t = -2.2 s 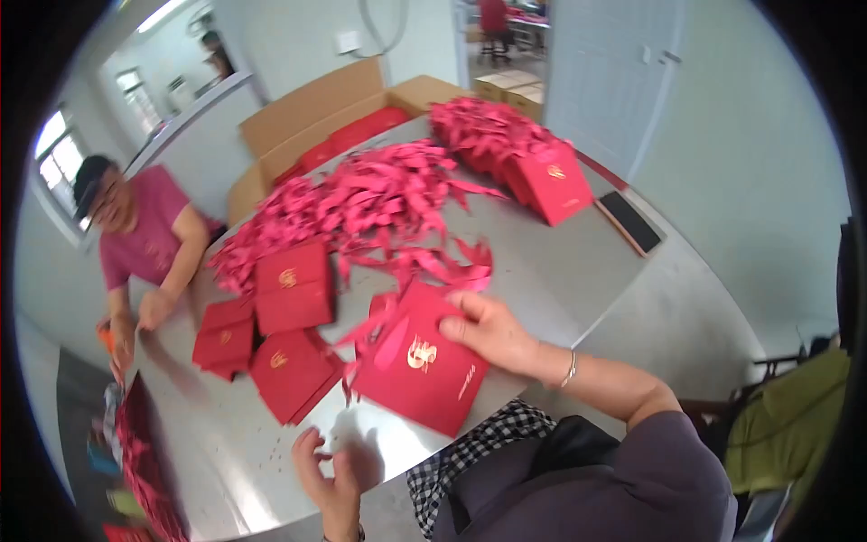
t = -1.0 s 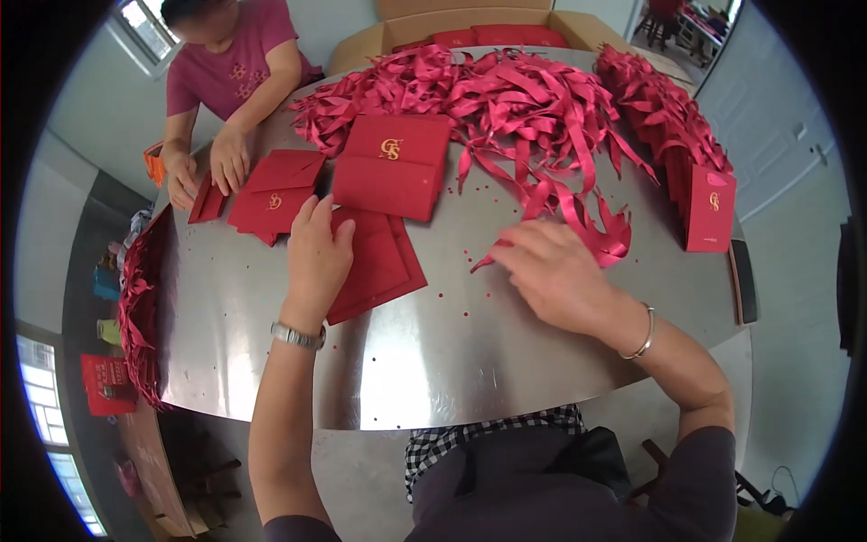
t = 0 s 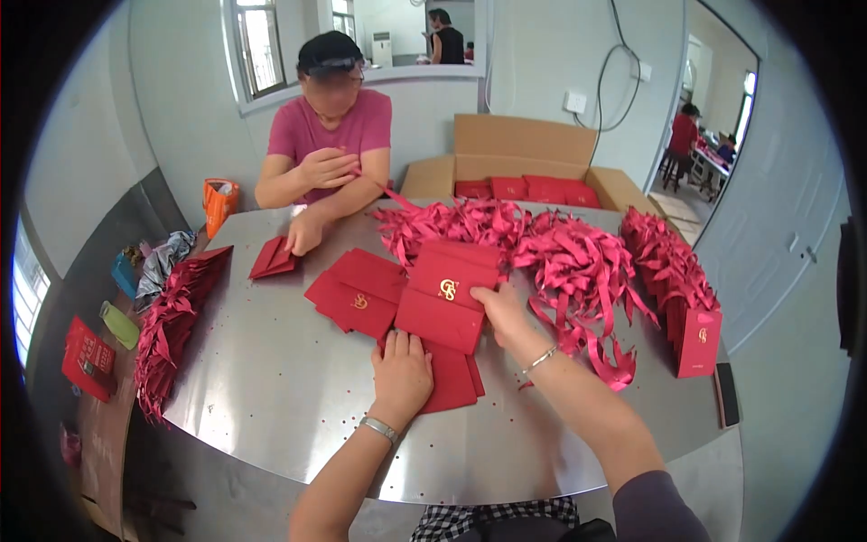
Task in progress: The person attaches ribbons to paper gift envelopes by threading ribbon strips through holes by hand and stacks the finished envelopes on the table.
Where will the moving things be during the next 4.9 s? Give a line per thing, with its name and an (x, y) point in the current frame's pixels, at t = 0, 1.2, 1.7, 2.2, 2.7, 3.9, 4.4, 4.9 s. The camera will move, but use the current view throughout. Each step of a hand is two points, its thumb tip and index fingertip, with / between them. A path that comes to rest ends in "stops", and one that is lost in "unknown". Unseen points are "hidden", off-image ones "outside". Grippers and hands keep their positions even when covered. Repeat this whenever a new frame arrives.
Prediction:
red gift envelope with gold logo: (446, 298) (484, 425) (487, 425) (493, 437) (489, 425) (491, 439) (503, 440) (512, 444)
stack of flat red envelopes: (448, 291) (448, 367) stops
pink satin ribbon strip: hidden hidden (568, 363) (579, 347) (604, 399) (590, 413) (600, 417) (604, 418)
left hand: (427, 357)/(413, 336) (430, 398)/(409, 365) (455, 421)/(449, 392) (482, 413)/(475, 392) (479, 400)/(474, 383) (483, 403)/(480, 390) (489, 396)/(497, 390) (502, 400)/(509, 396)
right hand: (471, 290)/(472, 282) (552, 346)/(547, 330) (589, 358)/(589, 339) (520, 317)/(525, 316) (523, 406)/(522, 399) (491, 400)/(499, 399) (493, 410)/(501, 390) (503, 413)/(512, 397)

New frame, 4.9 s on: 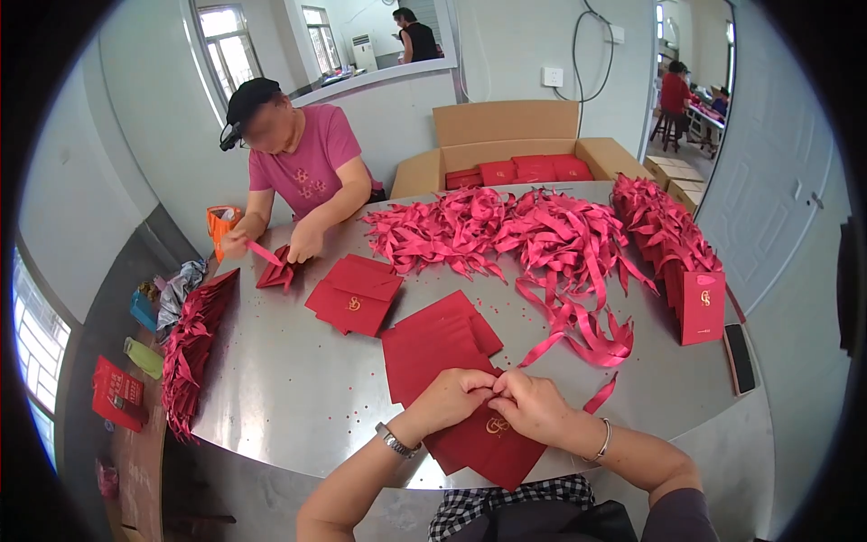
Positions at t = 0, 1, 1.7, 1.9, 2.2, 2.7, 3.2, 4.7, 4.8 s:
red gift envelope with gold logo: (499, 432) (519, 419) (517, 419) (519, 416) (517, 418) (510, 426) (506, 428) (523, 412) (518, 413)
pink satin ribbon strip: (596, 400) (507, 367) (559, 388) (572, 395) (573, 391) (530, 393) (529, 390) (513, 376) (513, 375)
left hand: (490, 389)/(497, 384) (477, 423)/(470, 406) (469, 412)/(465, 410) (469, 409)/(465, 408) (467, 411)/(464, 409) (470, 419)/(472, 412) (471, 420)/(471, 413) (470, 412)/(475, 407) (464, 409)/(471, 403)
right hand: (492, 402)/(499, 385) (524, 376)/(528, 366) (606, 401)/(588, 377) (640, 436)/(628, 418) (659, 442)/(640, 405) (498, 425)/(506, 417) (492, 422)/(512, 429) (490, 430)/(501, 417) (496, 434)/(501, 415)

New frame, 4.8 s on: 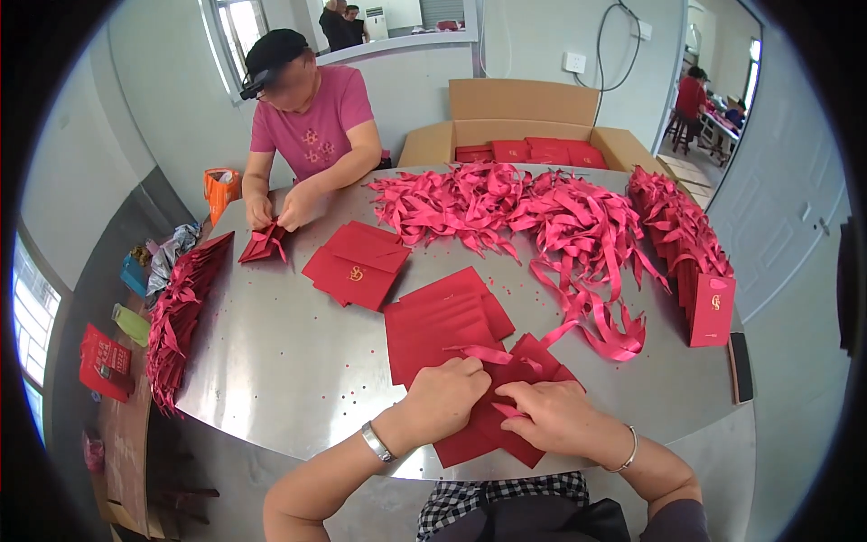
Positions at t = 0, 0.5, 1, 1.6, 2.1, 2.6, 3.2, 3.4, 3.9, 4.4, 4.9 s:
red gift envelope with gold logo: (528, 404) (517, 392) (519, 398) (514, 401) (516, 400) (530, 390) (504, 387) (495, 390) (495, 396) (494, 401) (496, 405)
pink satin ribbon strip: (524, 363) (522, 371) (494, 375) (481, 381) (486, 378) (501, 368) (459, 335) stops
pink satin ribbon strip: hidden (588, 333) (588, 333) (588, 333) (588, 333) (588, 333) (588, 333) (588, 333) (613, 355) (577, 355) (566, 347)
left hand: (471, 397)/(478, 391) (449, 377)/(456, 374) (449, 359)/(454, 343) (434, 328)/(442, 328) (459, 413)/(454, 397) (468, 433)/(455, 400) (401, 380)/(398, 350) (420, 412)/(425, 391) (476, 374)/(460, 353) (479, 378)/(477, 363) (478, 378)/(476, 361)
right hand: (504, 425)/(510, 405) (531, 442)/(562, 375) (532, 449)/(548, 392) (533, 451)/(542, 397) (535, 450)/(544, 396) (571, 391)/(575, 355) (503, 447)/(500, 420) (513, 419)/(508, 391) (538, 352)/(542, 347) (495, 365)/(501, 364) (492, 376)/(503, 372)

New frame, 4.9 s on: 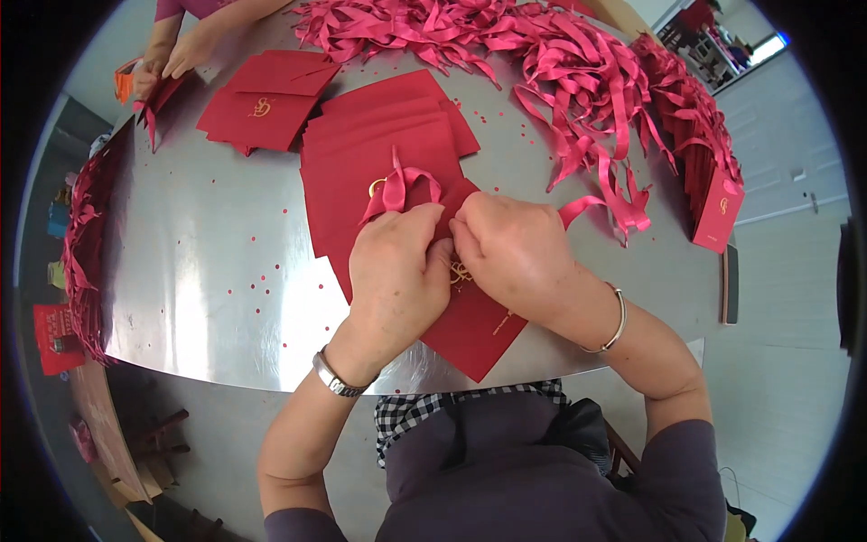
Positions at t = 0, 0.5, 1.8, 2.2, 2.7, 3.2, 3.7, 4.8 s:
red gift envelope with gold logo: (469, 282) (457, 288) (472, 277) (498, 276) (507, 285) stops
pink satin ribbon strip: (576, 207) (573, 209) (531, 278) (532, 272) (518, 246) (513, 250) hidden (516, 255)
left hand: (440, 241)/(437, 214) (426, 223)/(436, 219) (399, 295)/(382, 284) (422, 265)/(418, 247) (434, 271)/(436, 251) (433, 274)/(435, 254) (432, 272)/(434, 250) (437, 277)/(440, 255)
right hand: (462, 238)/(479, 233) (447, 245)/(470, 235) (580, 343)/(574, 285) (553, 374)/(522, 332) (452, 310)/(465, 299) (450, 324)/(467, 312) unknown

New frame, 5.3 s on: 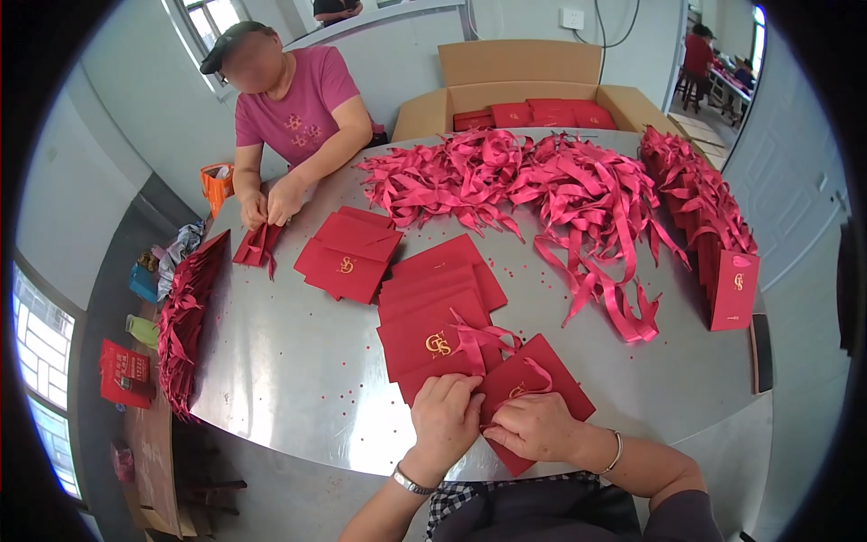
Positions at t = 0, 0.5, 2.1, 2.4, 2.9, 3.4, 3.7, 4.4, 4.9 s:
pink satin ribbon strip: (542, 378) (538, 377) (529, 380) (524, 382) (520, 380) (524, 383) (524, 386) (598, 365) (546, 384)
left hand: (477, 396)/(478, 382) (409, 353)/(420, 333) (479, 334)/(483, 328) (483, 341)/(485, 334) (472, 342)/(476, 333) (432, 303)/(441, 292) (466, 326)/(471, 316) (515, 385)/(508, 367) (487, 400)/(479, 382)
right hand: (485, 435)/(506, 427) (484, 445)/(491, 429) (481, 457)/(484, 444) (478, 458)/(478, 446) (471, 457)/(474, 445) (472, 447)/(473, 435) (476, 456)/(473, 445) (619, 368)/(610, 350) (525, 405)/(524, 397)

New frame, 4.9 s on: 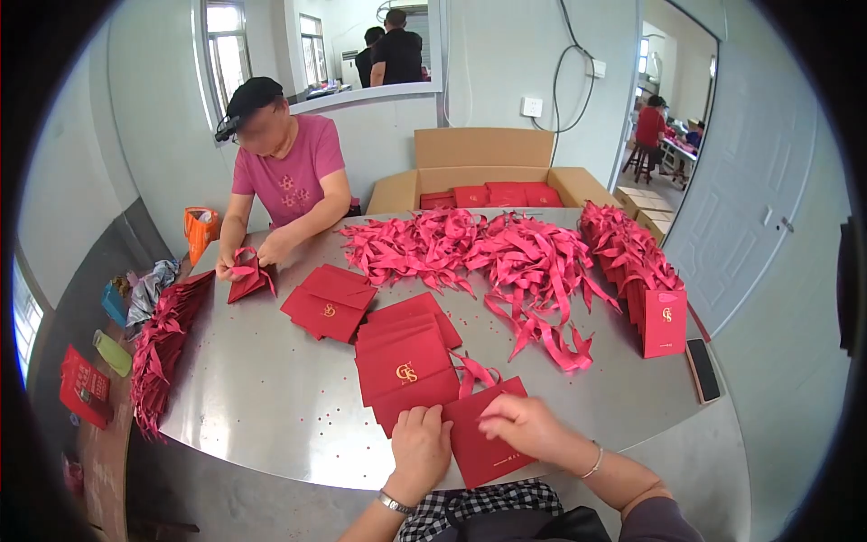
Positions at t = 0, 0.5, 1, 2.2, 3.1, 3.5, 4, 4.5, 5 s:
red gift envelope with gold logo: (493, 432) (498, 437) (499, 434) (486, 438) (493, 438) (497, 423) (500, 421) (492, 424) (469, 424)
pink satin ribbon strip: (499, 404) (506, 409) (506, 406) (501, 404) (498, 405) (494, 388) (494, 392) (492, 395) (475, 404)
left hand: (449, 425)/(441, 409) (459, 426)/(450, 409) (460, 418)/(453, 402) (444, 424)/(452, 417) (448, 434)/(448, 419) (450, 424)/(450, 408) (445, 424)/(454, 413) (441, 430)/(442, 430) (417, 437)/(419, 435)
right hand: (482, 422)/(481, 416) (470, 436)/(472, 432) (471, 434)/(472, 430) (467, 428)/(482, 436) (461, 439)/(470, 435) (460, 428)/(471, 427) (466, 430)/(478, 431) (458, 439)/(475, 436) (459, 455)/(470, 449)

